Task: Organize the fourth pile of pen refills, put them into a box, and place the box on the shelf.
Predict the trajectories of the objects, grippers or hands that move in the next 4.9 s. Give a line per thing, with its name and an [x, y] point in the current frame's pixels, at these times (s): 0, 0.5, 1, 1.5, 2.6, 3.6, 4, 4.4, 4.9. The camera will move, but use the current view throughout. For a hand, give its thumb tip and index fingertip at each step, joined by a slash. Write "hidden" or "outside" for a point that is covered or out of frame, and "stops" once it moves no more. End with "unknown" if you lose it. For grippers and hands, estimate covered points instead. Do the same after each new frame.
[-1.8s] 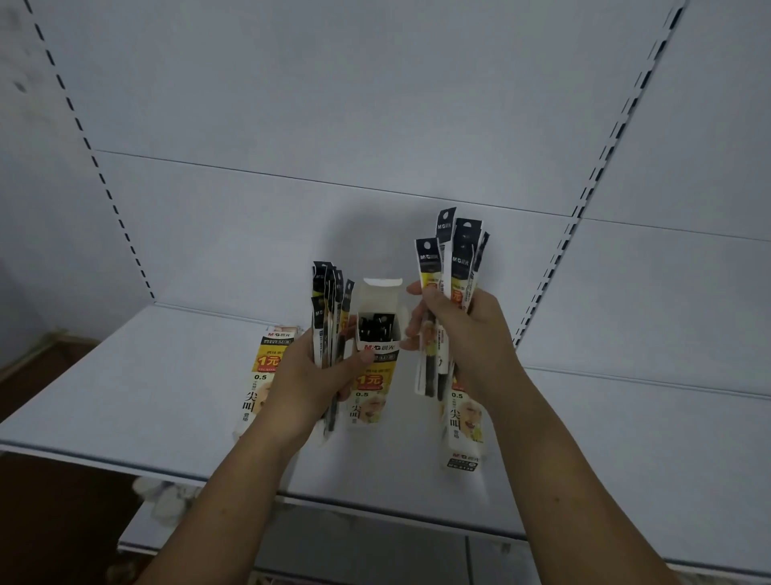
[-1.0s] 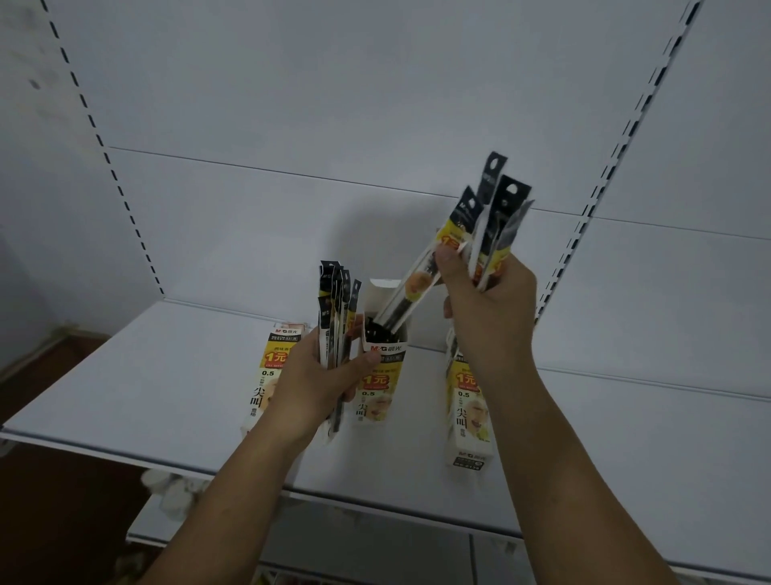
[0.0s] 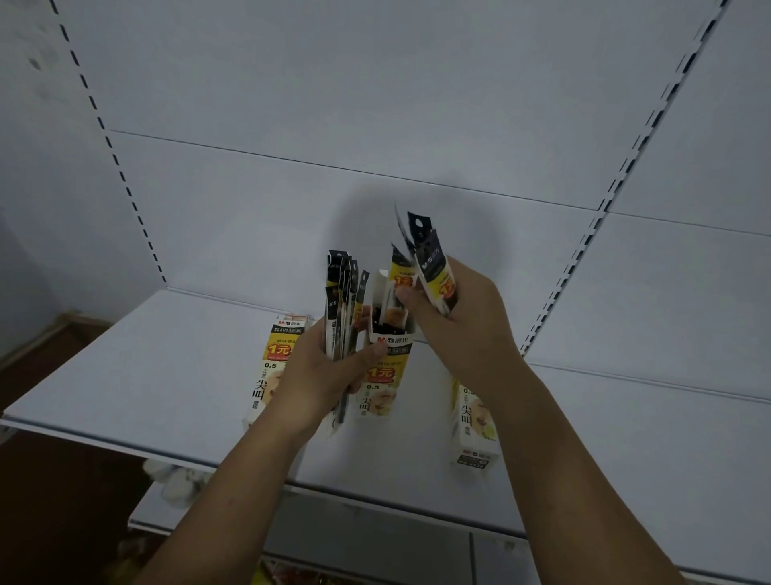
small bunch of packaged pen refills: [436, 281] [425, 294] [423, 293] [412, 289] [462, 267] [508, 250] [470, 244] [440, 257] [444, 254]
right hand: [402, 282]/[408, 291] [387, 307]/[409, 319] [389, 304]/[403, 311] [386, 316]/[398, 318] [447, 260]/[433, 273] [478, 240]/[472, 259] [430, 240]/[433, 259] [406, 261]/[424, 285] [405, 264]/[419, 274]

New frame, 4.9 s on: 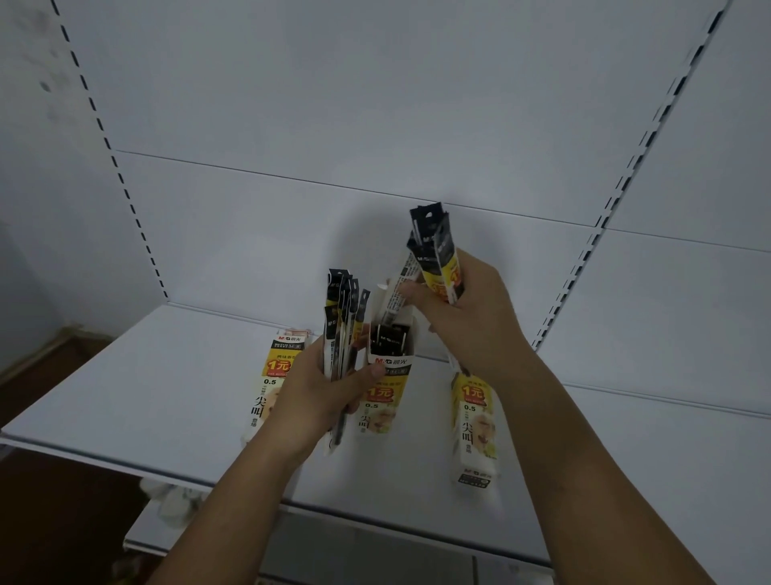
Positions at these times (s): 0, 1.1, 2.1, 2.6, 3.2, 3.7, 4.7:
small bunch of packaged pen refills: [442, 271] [434, 287] [439, 275] [471, 259] [441, 271] [440, 277] [429, 271]
right hand: [403, 282]/[417, 292] [406, 298]/[430, 311] [418, 290]/[439, 297] [432, 264]/[443, 277] [412, 290]/[438, 299] [411, 294]/[435, 304] [397, 291]/[419, 300]

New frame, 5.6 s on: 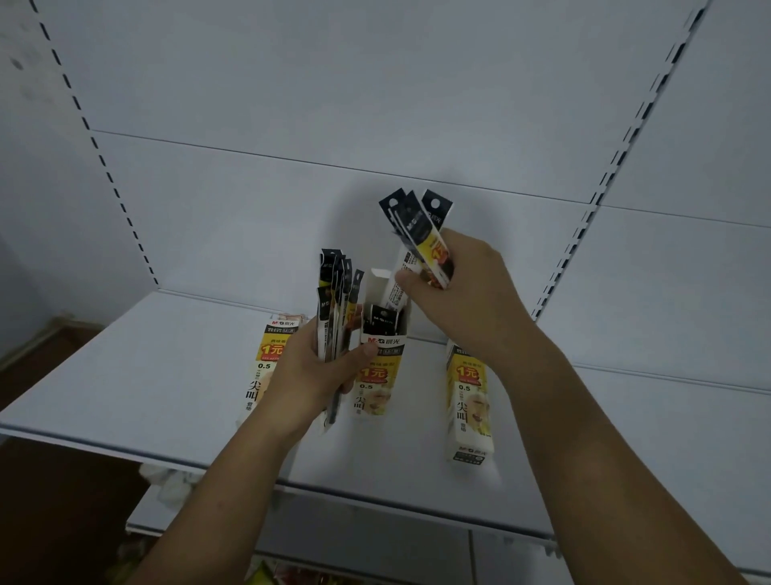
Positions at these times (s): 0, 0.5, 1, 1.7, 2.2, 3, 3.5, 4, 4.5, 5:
small bunch of packaged pen refills: [430, 251] [435, 247] [427, 256] [428, 265] [414, 281] [401, 297] [400, 292] [381, 301] [374, 309] [372, 306]
right hand: [398, 268]/[422, 278] [404, 265]/[434, 277] [401, 278]/[427, 289] [398, 288]/[425, 302] [397, 308]/[412, 316] [397, 322]/[419, 329] [376, 323]/[381, 317] [381, 332]/[414, 326] [370, 351]/[400, 331] [364, 350]/[398, 326]

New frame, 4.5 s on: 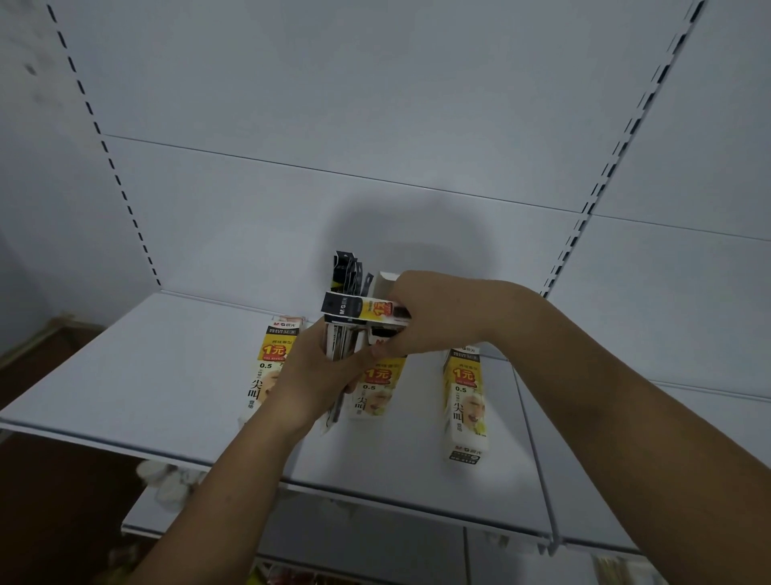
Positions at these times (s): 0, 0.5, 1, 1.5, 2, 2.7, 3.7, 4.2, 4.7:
small bunch of packaged pen refills: [375, 310] [373, 307] [372, 314] [438, 290] [450, 298] [481, 246] [436, 248] [411, 281] [418, 277]
right hand: [370, 350]/[400, 332] [364, 349]/[398, 327] [379, 351]/[376, 327] [429, 280]/[405, 284] [432, 276]/[443, 315] [446, 239]/[444, 244] [413, 254]/[409, 263] [391, 294]/[403, 313] [392, 298]/[418, 311]

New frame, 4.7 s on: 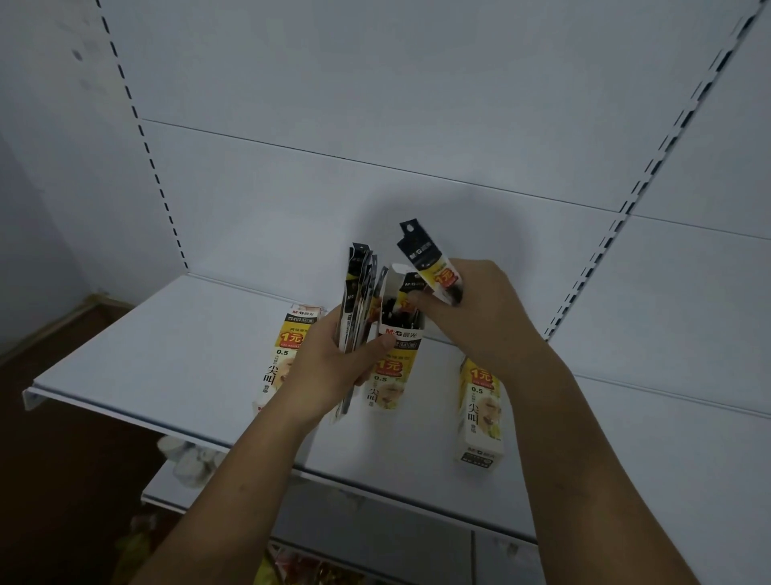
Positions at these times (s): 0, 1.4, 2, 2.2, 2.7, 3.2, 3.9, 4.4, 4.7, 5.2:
small bunch of packaged pen refills: [440, 271] [458, 259] [521, 248] [501, 262] [497, 266] [470, 259] [464, 266] [494, 246] [496, 248] [522, 254]
right hand: [411, 291]/[437, 306] [421, 265]/[429, 279] [507, 221]/[471, 230] [523, 210]/[474, 244] [485, 256]/[472, 269] [442, 262]/[446, 258] [441, 273]/[447, 276] [458, 249]/[469, 254] [459, 251]/[470, 252] [478, 254]/[488, 261]

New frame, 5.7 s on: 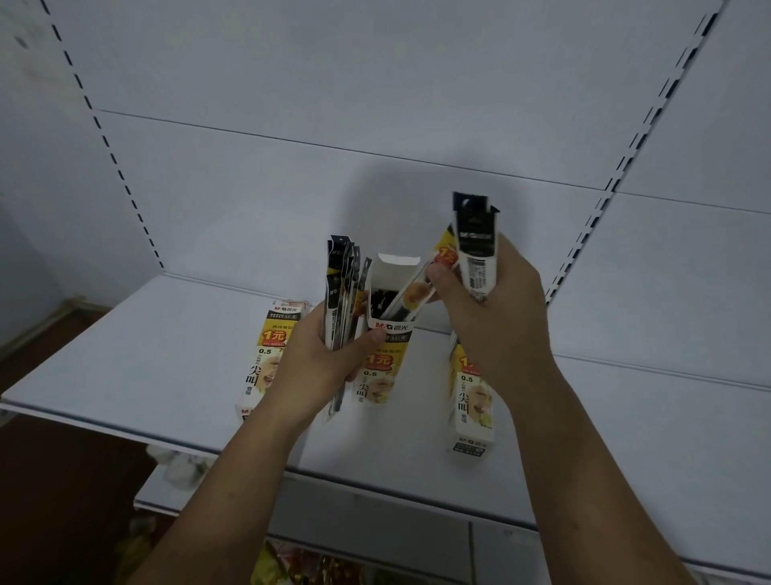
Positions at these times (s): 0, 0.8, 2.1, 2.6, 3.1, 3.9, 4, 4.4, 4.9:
small bunch of packaged pen refills: [475, 253] [422, 259] [394, 294] [390, 289] [383, 311] [378, 319] [379, 319] [499, 233] [451, 241]
right hand: [437, 261]/[446, 266] [403, 273]/[410, 269] [389, 303]/[397, 320] [384, 324]/[402, 325] [372, 351]/[373, 331] [381, 351]/[395, 346] [378, 354]/[392, 347] [469, 211]/[450, 239] [433, 234]/[409, 240]

